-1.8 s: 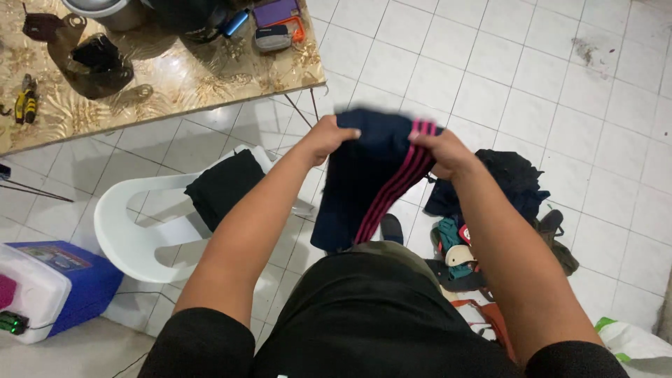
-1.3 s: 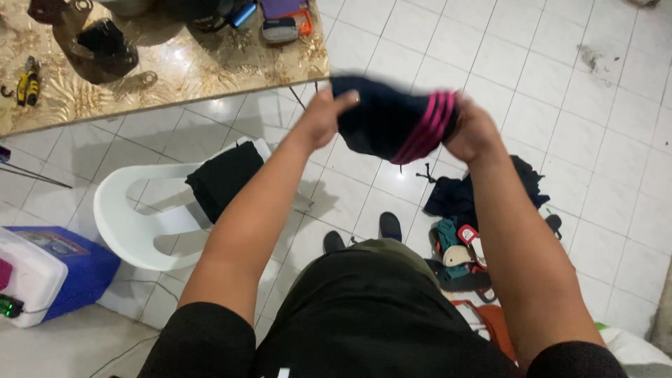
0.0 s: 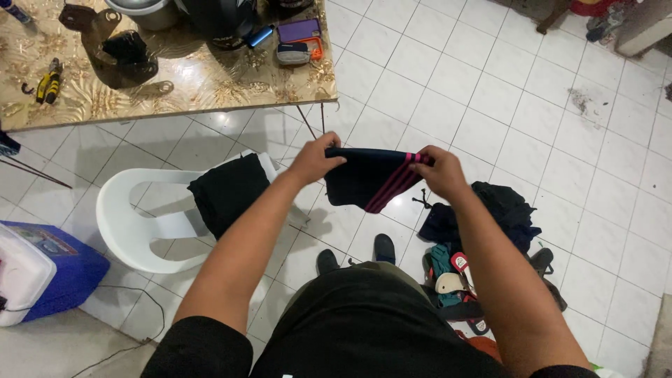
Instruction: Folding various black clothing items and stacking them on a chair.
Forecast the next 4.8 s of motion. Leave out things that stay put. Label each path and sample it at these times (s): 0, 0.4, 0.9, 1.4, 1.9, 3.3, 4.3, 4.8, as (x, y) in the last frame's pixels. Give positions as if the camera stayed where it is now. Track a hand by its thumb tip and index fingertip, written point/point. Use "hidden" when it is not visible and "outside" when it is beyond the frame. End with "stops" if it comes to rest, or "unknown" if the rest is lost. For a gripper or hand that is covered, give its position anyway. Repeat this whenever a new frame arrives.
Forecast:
navy pants with pink stripes: (370, 176) (415, 121) (374, 210) (329, 197) (201, 145) (241, 201) (243, 226) (243, 226)
left hand: (341, 155)/(336, 144) (302, 114)/(343, 125) (350, 197)/(349, 194) (294, 203)/(287, 213) (148, 190)/(149, 191) (217, 210)/(201, 198) (373, 219)/(373, 205) (418, 211)/(417, 204)
right hand: (415, 165)/(421, 159) (479, 132)/(445, 126) (400, 185)/(395, 184) (341, 171)/(340, 169) (200, 150)/(195, 125) (222, 206)/(217, 186) (403, 216)/(414, 205) (460, 204)/(460, 194)

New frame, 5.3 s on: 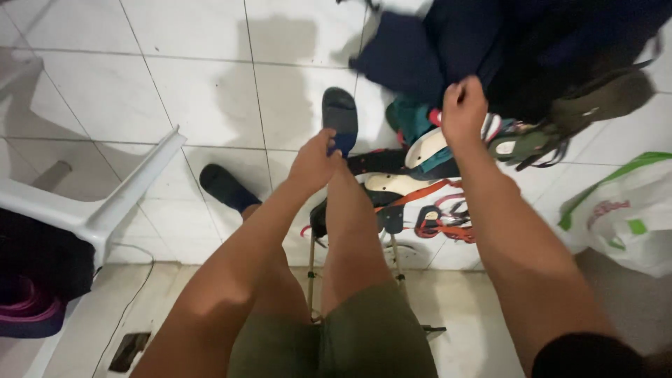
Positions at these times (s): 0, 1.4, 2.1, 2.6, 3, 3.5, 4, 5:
dark shorts with white lettering: (436, 53) (245, 354) (167, 323) (191, 361) outside outside outside outside
left hand: (341, 152)/(335, 131) outside outside unknown

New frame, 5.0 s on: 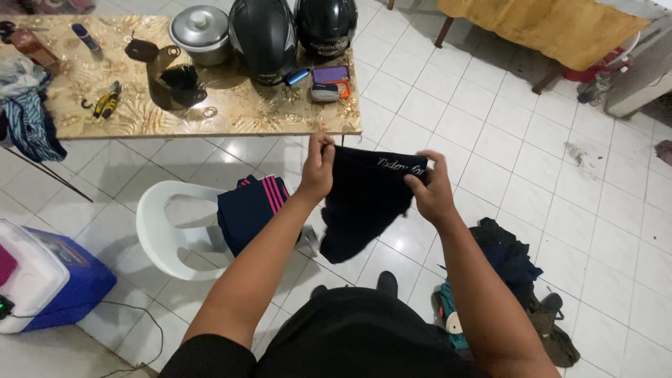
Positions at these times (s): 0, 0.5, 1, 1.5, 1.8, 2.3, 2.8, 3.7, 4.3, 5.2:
dark shorts with white lettering: (365, 197) (374, 210) (418, 201) (412, 219) (395, 226) (400, 204) (389, 200) (386, 210) (398, 169) (294, 189)
left hand: (333, 146)/(333, 141) (355, 182)/(347, 169) (382, 171)/(391, 167) (399, 202)/(407, 192) (383, 195)/(382, 174) (384, 190)/(383, 173) (376, 175)/(370, 168) (363, 173)/(370, 168) (351, 155)/(357, 142) (228, 184)/(222, 185)
right hand: (401, 183)/(409, 168) (417, 184)/(421, 174) (484, 203)/(476, 196) (462, 193)/(439, 188) (462, 187)/(433, 188) (428, 192)/(421, 193) (428, 189)/(442, 172) (421, 206)/(427, 192) (449, 165)/(447, 167) (284, 165)/(283, 161)

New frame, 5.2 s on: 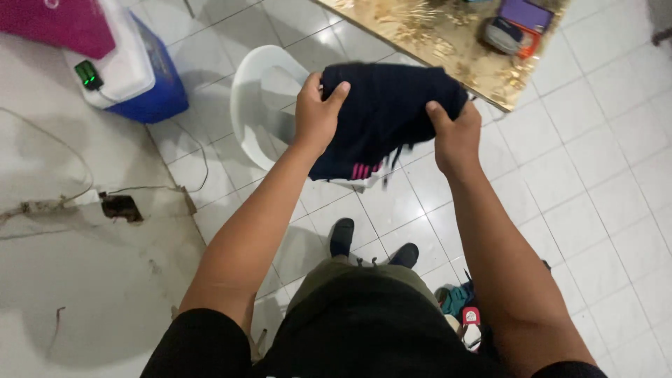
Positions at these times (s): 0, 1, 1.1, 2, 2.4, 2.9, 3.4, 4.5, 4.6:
dark shorts with white lettering: (383, 110) (319, 102) (325, 101) (390, 154) stops
navy blue shorts: hidden (545, 286) (545, 286) (545, 286) (545, 286) (545, 286) (529, 260) (473, 215) (483, 209)
left hand: (349, 96)/(339, 90) (301, 137)/(293, 131) (305, 142)/(293, 131) (470, 233)/(472, 220) (498, 260)/(494, 255) (508, 245)/(508, 241) (498, 243)/(498, 238) (459, 201)/(471, 199) (464, 188)/(475, 186)
right hand: (426, 110)/(425, 102) (353, 140)/(359, 141) (360, 150)/(373, 146) (485, 238)/(490, 235) (506, 279)/(507, 274) (555, 271)/(565, 258) (512, 265)/(513, 274) (555, 216)/(529, 197) (531, 227)/(524, 200)

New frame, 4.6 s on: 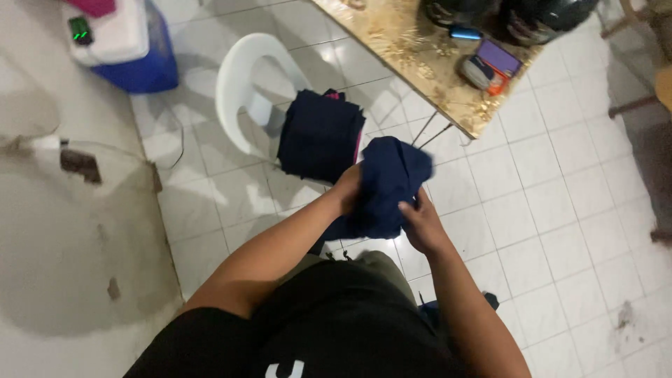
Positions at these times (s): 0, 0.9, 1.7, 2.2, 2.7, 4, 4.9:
navy blue shorts: (386, 187) (455, 189) (461, 190) (471, 201) (485, 203) (656, 250) (489, 216)
left hand: (373, 167)/(384, 170) (434, 149)/(451, 126) (405, 138)/(414, 133) (430, 159)/(451, 164) (409, 145)/(414, 149) (602, 201)/(598, 174) (525, 147)/(511, 134)
right hand: (412, 196)/(414, 179) (499, 177)/(503, 164) (616, 164)/(618, 152) (597, 180)/(600, 172) (588, 199)/(588, 195) outside (529, 205)/(528, 172)

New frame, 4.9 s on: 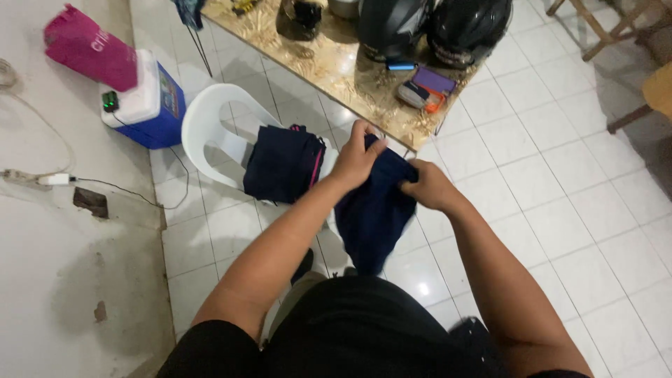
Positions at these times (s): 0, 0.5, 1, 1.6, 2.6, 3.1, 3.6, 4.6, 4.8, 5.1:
navy blue shorts: (375, 205) (372, 187) (396, 124) (361, 223) (356, 197) (348, 208) (362, 185) (301, 170) (249, 109) (266, 153)
left hand: (377, 137)/(366, 129) (349, 177)/(349, 156) (320, 130)/(331, 119) (331, 213)/(332, 202) (313, 182)/(308, 171) (297, 201)/(299, 186) (332, 157)/(323, 161) (280, 164)/(273, 150) (232, 125)/(228, 109) (243, 187)/(245, 172)
right hand: (397, 187)/(397, 161) (401, 185)/(400, 172) (439, 116)/(429, 111) (394, 190)/(383, 188) (392, 180)/(396, 178) (401, 207)/(398, 190) (395, 158)/(400, 166) (322, 156)/(324, 144) (283, 116)/(279, 102) (279, 188)/(272, 176)

